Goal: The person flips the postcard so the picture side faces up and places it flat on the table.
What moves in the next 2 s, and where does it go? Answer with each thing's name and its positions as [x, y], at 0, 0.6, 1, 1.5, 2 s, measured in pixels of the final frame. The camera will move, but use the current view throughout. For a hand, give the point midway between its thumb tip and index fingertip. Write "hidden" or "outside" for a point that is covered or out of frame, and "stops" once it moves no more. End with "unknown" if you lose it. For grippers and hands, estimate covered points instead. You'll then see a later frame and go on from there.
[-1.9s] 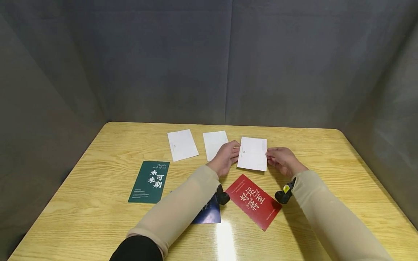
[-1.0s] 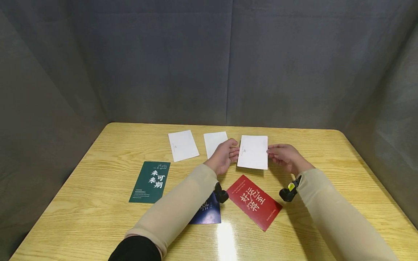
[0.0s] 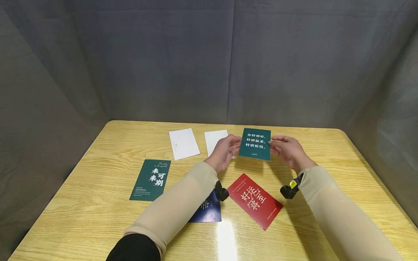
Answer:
green postcard with three lines of text and white back: [255, 144] [254, 149] [253, 152] stops
left hand: [239, 138] [241, 143] [243, 145] [242, 145] [228, 138]

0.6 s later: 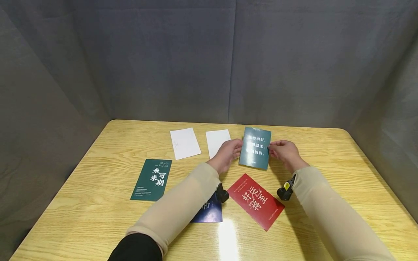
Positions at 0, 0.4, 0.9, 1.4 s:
left hand: [242, 142] [244, 145] [244, 144] [229, 137]

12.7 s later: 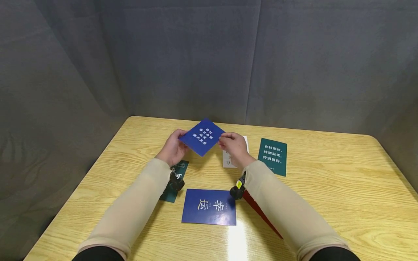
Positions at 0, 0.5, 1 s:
blue postcard with four lines of text and white back: [203, 137] [203, 148] [199, 149]
left hand: [192, 132] [195, 145] [192, 144]

